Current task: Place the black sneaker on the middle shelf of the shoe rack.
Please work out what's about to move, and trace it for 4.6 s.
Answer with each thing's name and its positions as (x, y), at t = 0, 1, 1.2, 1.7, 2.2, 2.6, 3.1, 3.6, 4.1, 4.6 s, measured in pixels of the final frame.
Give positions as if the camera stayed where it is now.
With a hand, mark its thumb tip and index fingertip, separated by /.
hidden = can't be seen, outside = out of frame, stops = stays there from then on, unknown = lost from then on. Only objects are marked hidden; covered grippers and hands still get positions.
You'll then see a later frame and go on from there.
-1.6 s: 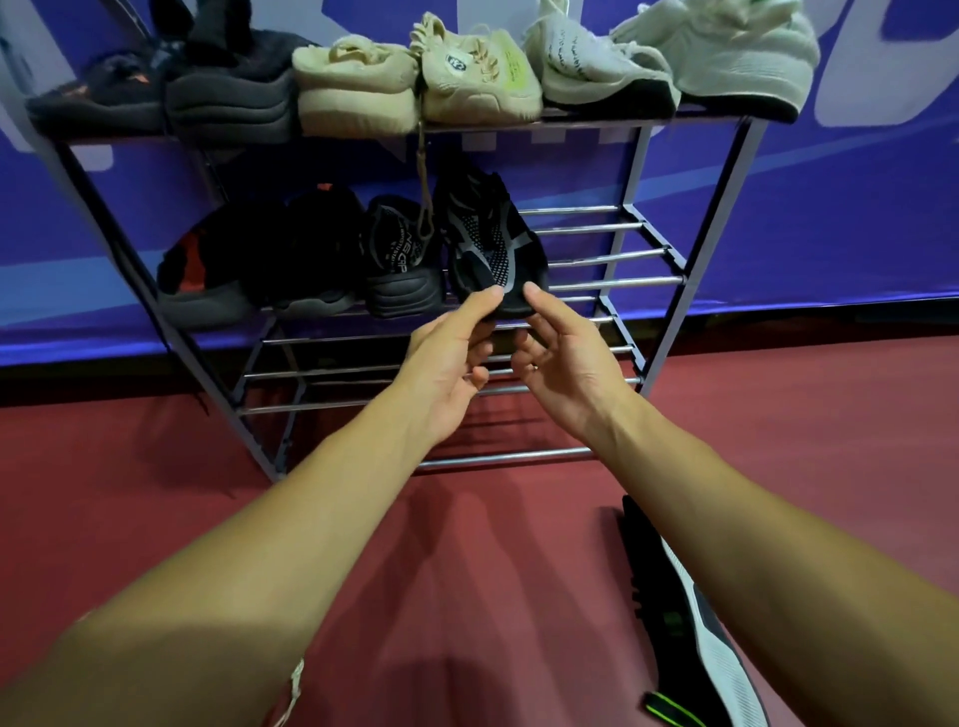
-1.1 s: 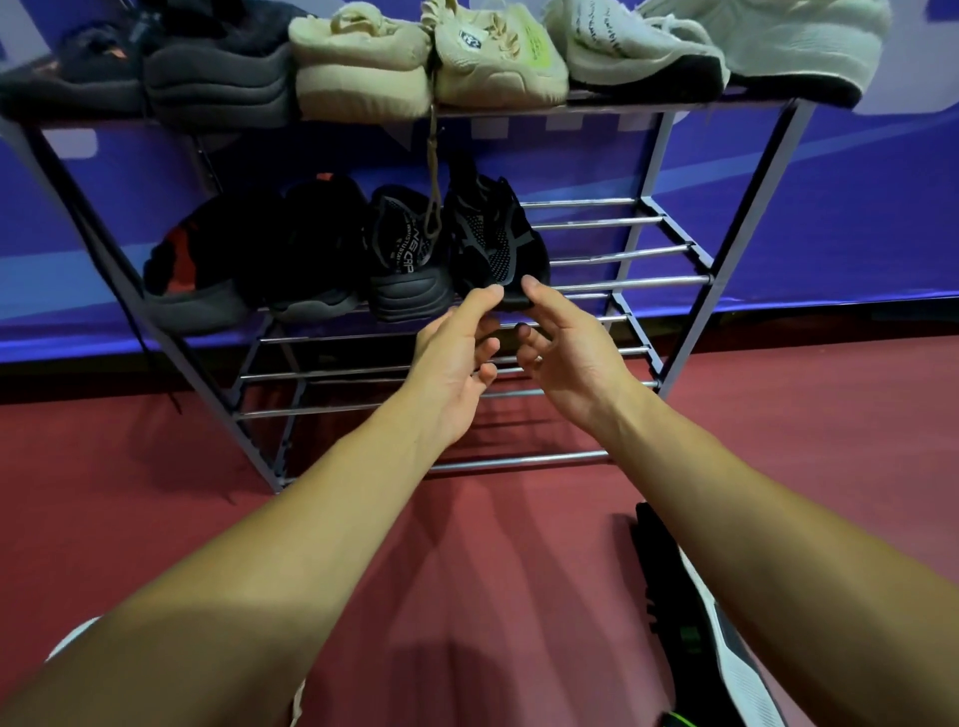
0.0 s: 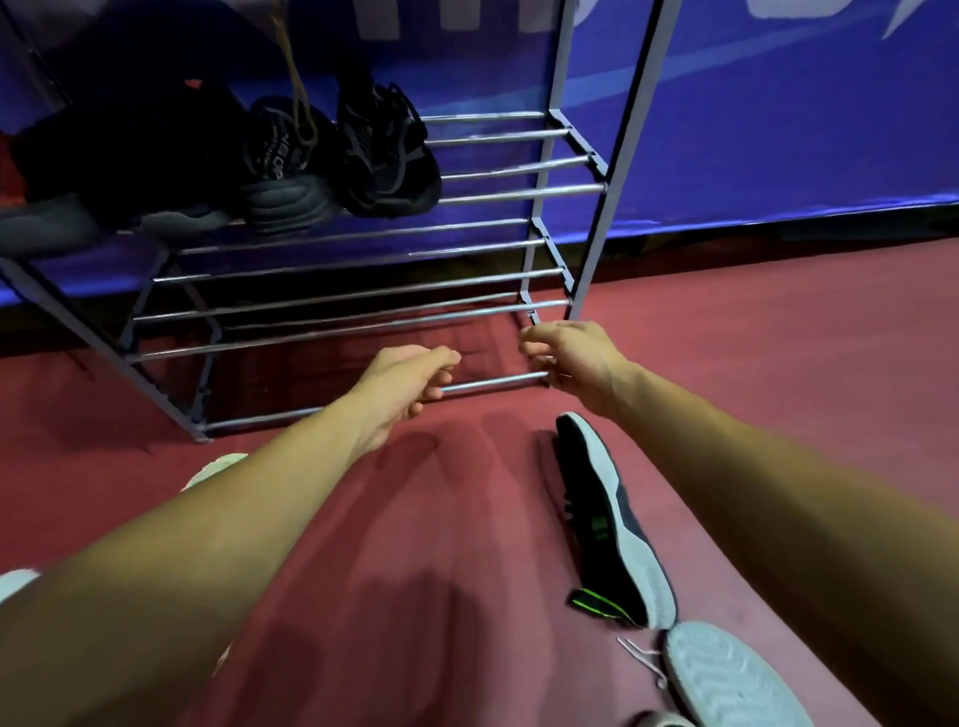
black sneaker with green stripes: (611, 525) (611, 525) (613, 524) (578, 495) (494, 371) (475, 383) (519, 421) (510, 263) (501, 187) (494, 144)
left hand: (458, 353)/(457, 362) (605, 440)/(595, 451) (608, 441)/(593, 453) (577, 440)/(567, 441) (458, 396)/(477, 369) (409, 419)/(431, 384) (426, 406)/(418, 386) (465, 338)/(478, 321) (501, 265)/(506, 257) (526, 215)/(527, 226)
right hand: (521, 337)/(523, 333) (620, 449)/(623, 453) (610, 459)/(616, 459) (603, 427)/(593, 434) (525, 380)/(508, 412) (506, 385)/(494, 438) (539, 450)/(523, 422) (511, 300)/(503, 292) (540, 227)/(521, 240) (546, 199)/(539, 209)

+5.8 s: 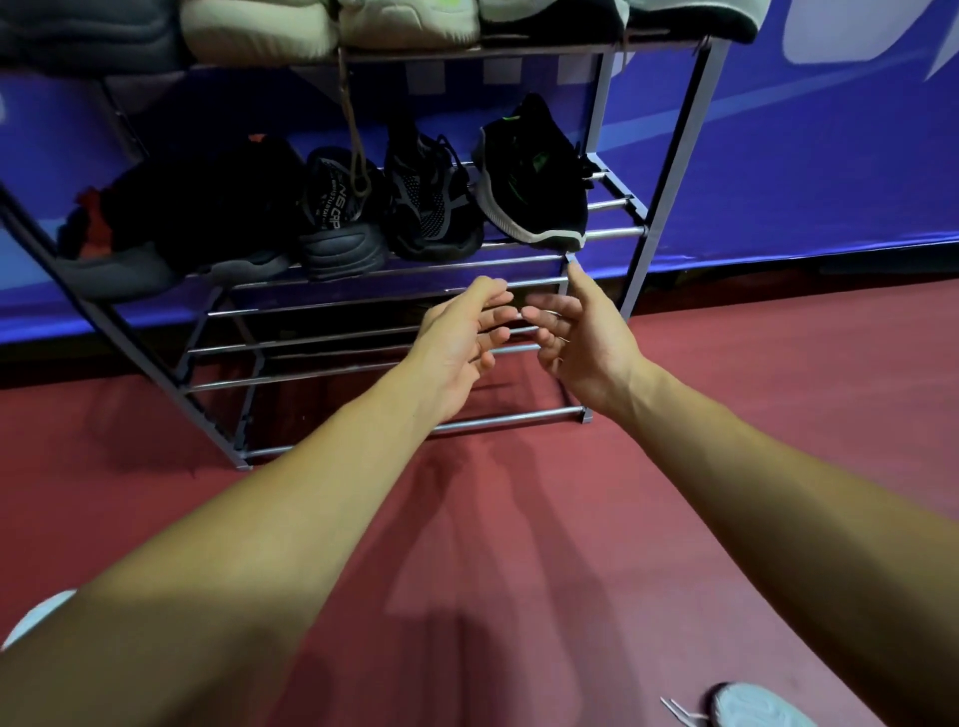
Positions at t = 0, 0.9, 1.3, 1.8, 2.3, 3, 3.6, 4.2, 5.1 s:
black sneaker with green stripes: hidden outside outside outside outside (505, 520) (514, 474) (530, 438) (552, 377)
left hand: (507, 286)/(515, 300) (353, 683)/(343, 688) outside outside (378, 665)/(363, 694) (495, 447)/(480, 478) (540, 414)/(530, 427) (475, 320)/(467, 340) (416, 298)/(414, 376)
right hand: (568, 266)/(523, 303) (369, 608)/(380, 625) outside outside (401, 639)/(431, 636) (556, 359)/(540, 380) (564, 395)/(528, 442) (628, 429)/(555, 441) (693, 371)/(583, 365)

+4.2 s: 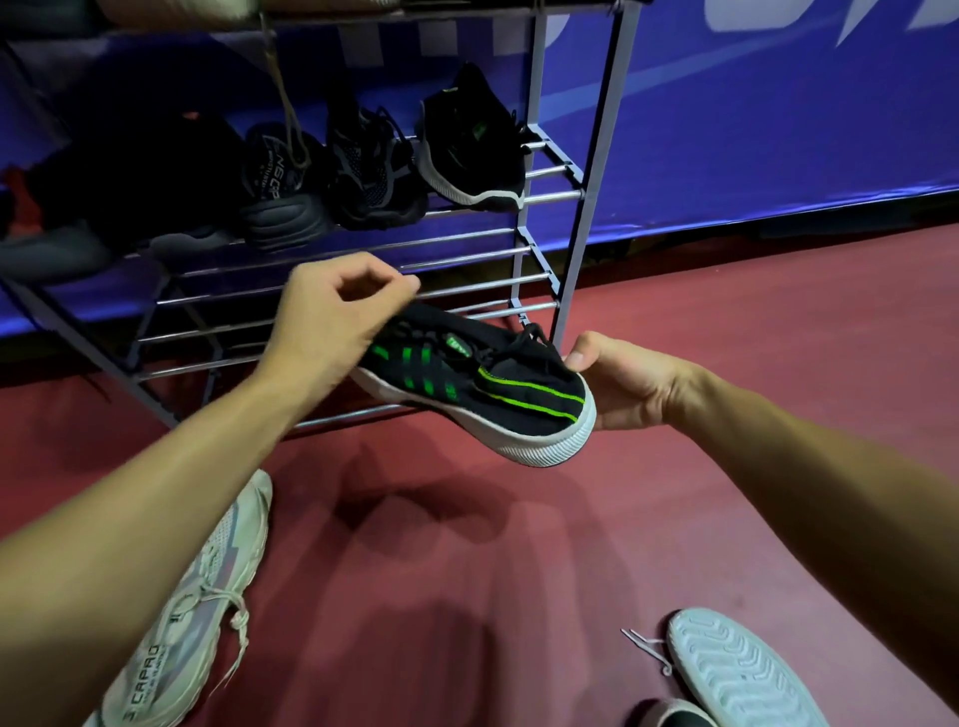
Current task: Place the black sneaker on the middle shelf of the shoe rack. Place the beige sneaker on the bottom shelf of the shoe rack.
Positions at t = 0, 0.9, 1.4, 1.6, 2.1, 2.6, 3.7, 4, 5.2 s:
black sneaker with green stripes: (472, 382) (480, 316) (479, 289) (473, 263) (517, 175) (583, 134) (560, 144) (554, 153) hidden
beige sneaker with pastel patches: (192, 615) (192, 615) (192, 615) (192, 615) (192, 615) (192, 615) (192, 615) (192, 615) (118, 619)
left hand: (417, 280)/(411, 300) (354, 257)/(359, 333) (337, 233)/(357, 321) (378, 226)/(398, 318) (510, 208)/(493, 234) (588, 183)/(580, 197) (517, 193)/(504, 202) (487, 225)/(481, 240) (173, 634)/(172, 627)
right hand: (563, 370)/(502, 391) (607, 304)/(515, 311) (628, 295)/(527, 294) (625, 287)/(521, 279) (596, 237)/(517, 246) (619, 181)/(606, 196) (596, 174)/(603, 195) (565, 252)/(537, 283) (197, 652)/(216, 666)

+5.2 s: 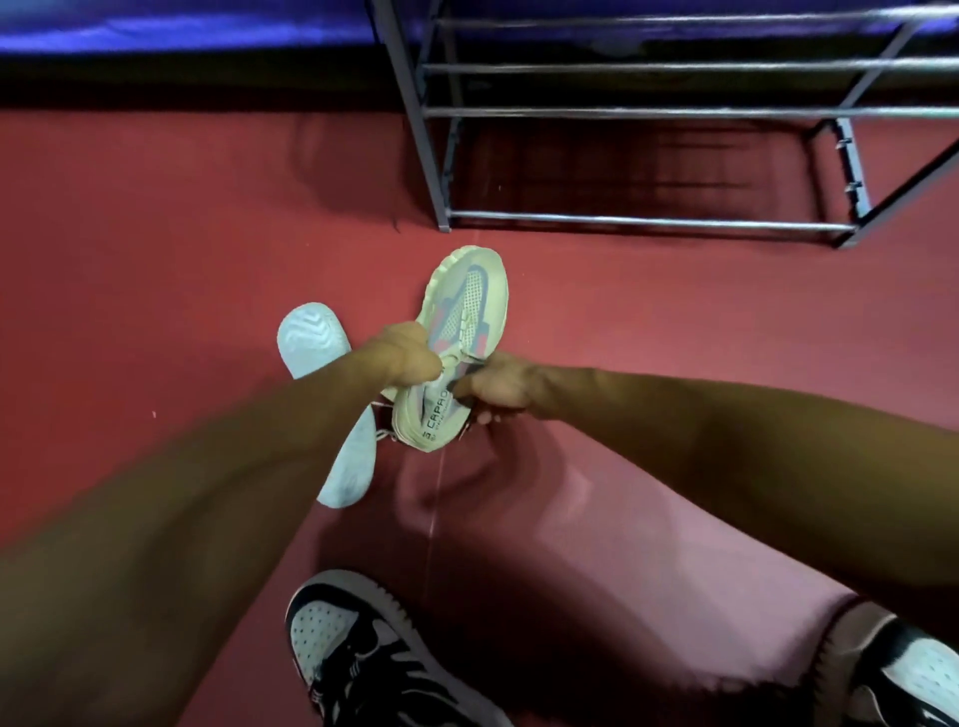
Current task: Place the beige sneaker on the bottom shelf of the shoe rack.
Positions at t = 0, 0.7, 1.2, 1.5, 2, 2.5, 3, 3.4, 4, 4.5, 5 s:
beige sneaker with pastel patches: (454, 345) (479, 147) (473, 117) (470, 63) (469, 47) (465, 58) stops
beige sneaker with pastel patches: hidden (434, 330) (434, 330) (434, 330) (434, 330) (434, 330) (439, 322) (442, 326) (519, 316) (574, 222) (541, 249)
left hand: (432, 373)/(426, 367) (473, 229)/(477, 218) (469, 175)/(470, 186) (451, 111)/(453, 140) (432, 77)/(431, 102) (451, 235)/(451, 240) (413, 332)/(409, 332) (418, 351)/(396, 345) (538, 334)/(535, 330) (524, 275)/(522, 277) (495, 251)/(489, 268)
right hand: (456, 394)/(464, 411) (530, 226)/(512, 219) (513, 173)/(519, 177) (494, 76)/(502, 83) (500, 75)/(513, 72) (471, 225)/(474, 232) (455, 336)/(465, 336) (443, 341)/(455, 349) (510, 300)/(519, 330) (571, 253)/(563, 268) (660, 191)/(650, 212)

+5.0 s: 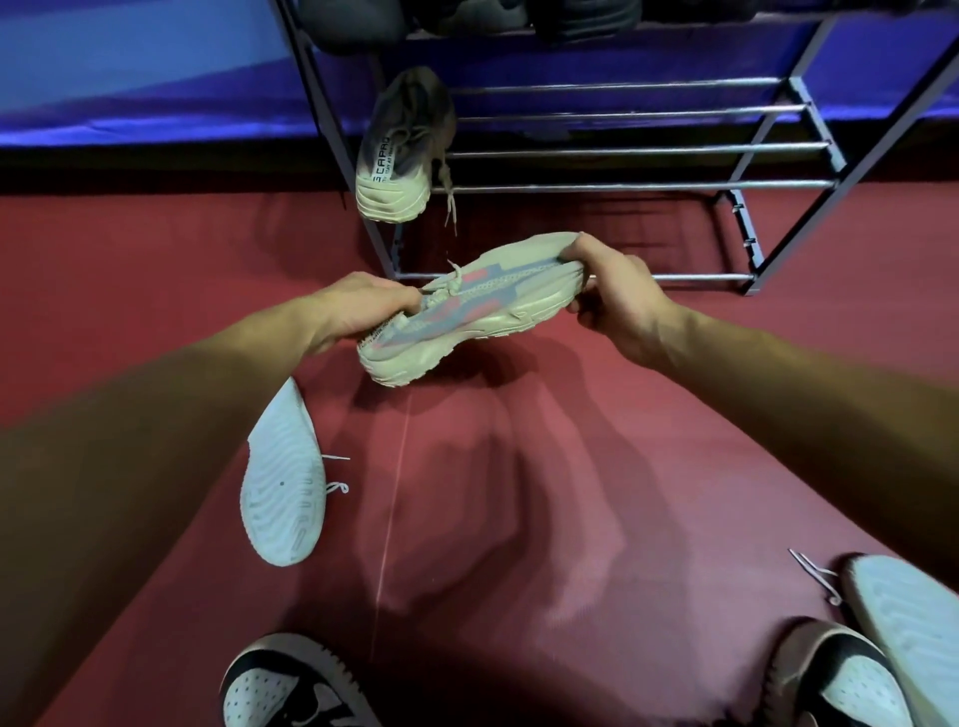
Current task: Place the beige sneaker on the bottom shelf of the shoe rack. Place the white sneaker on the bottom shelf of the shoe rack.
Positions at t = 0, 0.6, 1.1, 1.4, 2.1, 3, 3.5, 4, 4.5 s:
beige sneaker with pastel patches: (472, 306) (498, 246) (510, 241) (516, 178) (486, 150) (479, 144) stops
white sneaker: (283, 472) (283, 472) (283, 472) (283, 472) (283, 472) (283, 472) (283, 472) (261, 456) (343, 398)
left hand: (426, 309)/(423, 324) (420, 240)/(416, 252) (459, 209)/(468, 240) (510, 237)/(509, 244) (478, 200)/(471, 203) (383, 295)/(377, 300) (278, 422)/(262, 426) (274, 465)/(267, 471) (355, 425)/(358, 408)
right hand: (559, 254)/(557, 271) (613, 254)/(602, 267) (589, 299)/(559, 284) (544, 256)/(547, 244) (500, 196)/(497, 198) (409, 295)/(413, 309) (312, 437)/(332, 451) (295, 446)/(304, 435) (386, 415)/(393, 384)

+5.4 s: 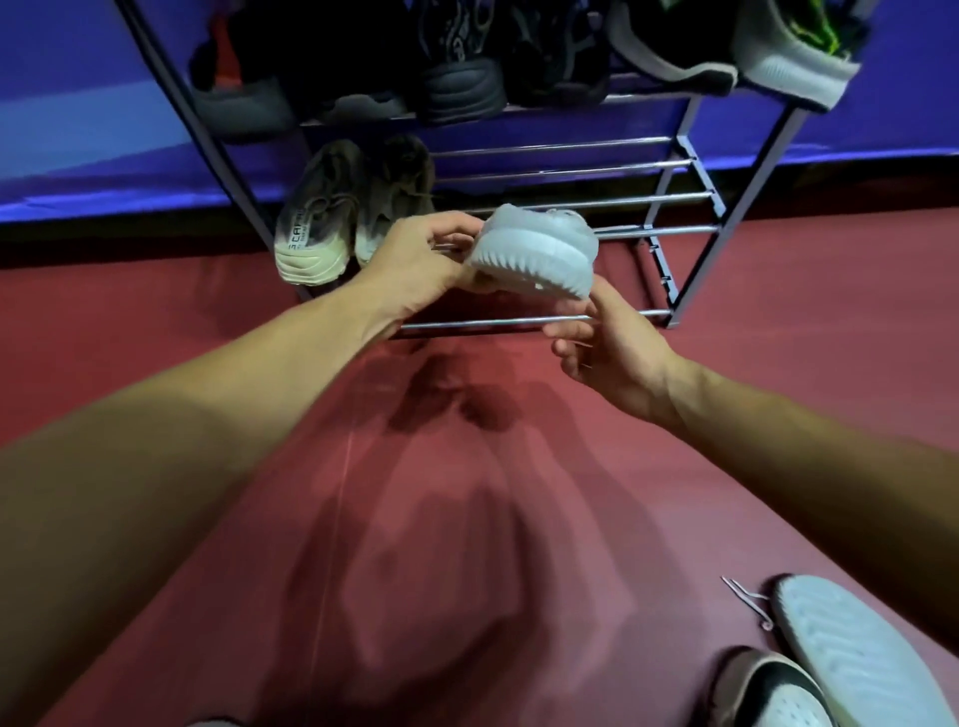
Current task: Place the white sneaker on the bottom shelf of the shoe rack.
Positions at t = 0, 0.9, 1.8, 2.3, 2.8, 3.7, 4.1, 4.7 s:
white sneaker: (533, 252) (475, 216) (474, 201) stops
white sneaker: (862, 655) (862, 655) (862, 655) (862, 655) (862, 655) (882, 670) (731, 532) (567, 365)
left hand: (488, 295)/(495, 245) (463, 268)/(457, 272) (476, 241)/(468, 246) (591, 369)/(577, 383) (745, 506)/(721, 497) (795, 546)/(791, 534) (657, 437)/(661, 416) (545, 371)/(525, 380)
right hand: (564, 270)/(551, 311) (502, 209)/(492, 226) (492, 238)/(501, 251) (635, 336)/(632, 340) (795, 513)/(795, 517) (830, 579)/(840, 577) (683, 461)/(709, 456) (557, 290)/(591, 294)

